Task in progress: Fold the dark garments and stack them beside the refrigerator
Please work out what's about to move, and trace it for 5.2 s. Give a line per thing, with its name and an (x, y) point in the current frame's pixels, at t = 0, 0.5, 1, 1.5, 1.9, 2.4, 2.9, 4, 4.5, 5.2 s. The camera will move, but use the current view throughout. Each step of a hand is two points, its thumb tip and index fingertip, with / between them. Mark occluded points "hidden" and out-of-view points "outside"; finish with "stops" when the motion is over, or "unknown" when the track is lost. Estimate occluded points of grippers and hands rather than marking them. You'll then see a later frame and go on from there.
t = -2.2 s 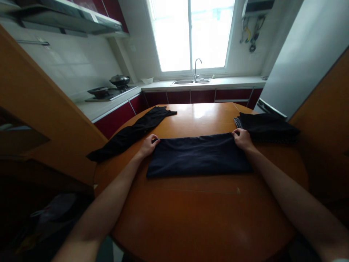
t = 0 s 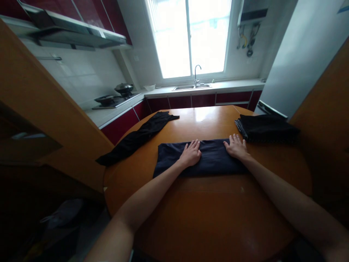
left hand: (200, 151)/(201, 142) (200, 151)/(201, 142) (200, 151)/(201, 142) (199, 151)/(200, 142) (199, 151)/(200, 142) (191, 149)/(192, 142) (168, 144)/(164, 145) (166, 156)/(165, 148) (174, 148)/(171, 143) (175, 146)/(173, 145)
right hand: (225, 141)/(231, 136) (204, 152)/(203, 144) (223, 141)/(228, 136) (205, 153)/(203, 145) (224, 143)/(227, 136) (230, 139)/(231, 135) (235, 133)/(234, 133) (231, 155)/(230, 146) (229, 144)/(225, 136) (228, 145)/(225, 143)

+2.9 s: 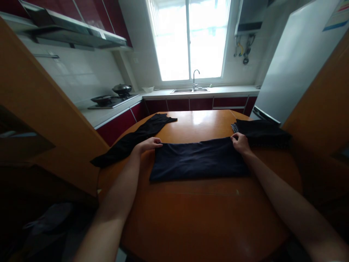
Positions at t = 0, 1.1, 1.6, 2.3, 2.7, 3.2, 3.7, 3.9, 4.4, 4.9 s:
navy blue garment: (199, 159) (197, 160) (198, 160) (199, 161) (198, 161) (196, 140) (196, 152) stops
left hand: (166, 146)/(161, 147) (163, 158)/(162, 150) (171, 151)/(169, 146) (172, 149)/(170, 148) (172, 152)/(170, 151) (165, 134)/(165, 133) (163, 162)/(169, 159) (164, 160)/(167, 158) (177, 148)/(179, 148) (193, 146)/(190, 139)
right hand: (231, 137)/(230, 137) (228, 159)/(227, 149) (225, 147)/(222, 140) (225, 148)/(222, 147) (224, 148)/(222, 148) (224, 128)/(224, 128) (233, 161)/(224, 158) (233, 160)/(226, 158) (218, 147)/(214, 148) (204, 144)/(208, 138)

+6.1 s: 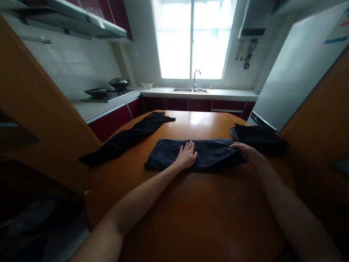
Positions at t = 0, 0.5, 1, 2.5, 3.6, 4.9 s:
navy blue garment: (198, 156) (189, 154) (179, 153) stops
left hand: (197, 153)/(195, 144) (190, 140)/(191, 137) (167, 143)/(166, 136) (186, 151)/(184, 141) (169, 149)/(167, 146) (183, 147)/(184, 140)

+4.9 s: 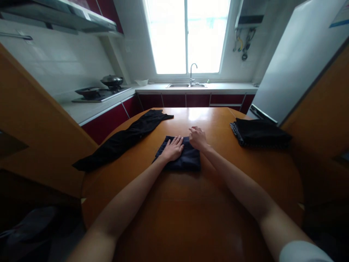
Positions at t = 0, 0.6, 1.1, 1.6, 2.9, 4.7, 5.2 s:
navy blue garment: (184, 156) (184, 156) (184, 156) (175, 153) (175, 169) (265, 123) (259, 127)
left hand: (184, 145)/(184, 138) (173, 142)/(172, 136) (173, 143)/(173, 137) (207, 165)/(206, 151) (209, 202)/(208, 180) (247, 115)/(242, 112) (254, 118)/(250, 114)
right hand: (191, 135)/(190, 130) (200, 134)/(199, 134) (180, 159)/(179, 150) (198, 136)/(195, 137) (193, 156)/(199, 156) unknown

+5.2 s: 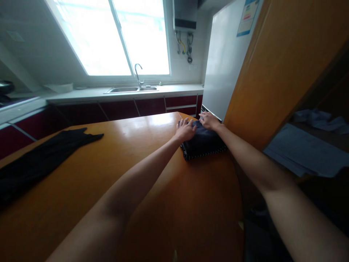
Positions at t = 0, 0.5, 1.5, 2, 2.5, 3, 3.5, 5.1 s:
black shirt with striped sleeve: (37, 158) (37, 158) (37, 158) outside (99, 182) (102, 181) (75, 197) (70, 221)
left hand: (197, 127)/(194, 122) (210, 142)/(208, 135) (55, 194)/(54, 180) (26, 200)/(31, 192) (136, 173)/(135, 162) (93, 154)/(97, 158) unknown
right hand: (201, 120)/(202, 116) (206, 123)/(209, 121) (133, 177)/(134, 173) (136, 177)/(137, 171) (153, 160)/(152, 156) (152, 157)/(152, 155) (141, 167)/(140, 164) (104, 188)/(96, 171)

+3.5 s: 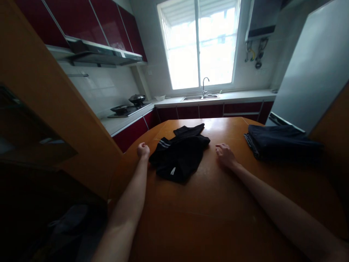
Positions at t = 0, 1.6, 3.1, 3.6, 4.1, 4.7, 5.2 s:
black shirt with striped sleeve: (180, 154) (178, 165) (191, 186) (197, 185) (195, 172) (193, 162) (194, 161)
right hand: (216, 149)/(214, 147) (194, 154)/(191, 143) (219, 149)/(219, 149) (198, 143)/(198, 138) (217, 131)/(217, 131) (232, 180)/(225, 176) (255, 167)/(248, 170)

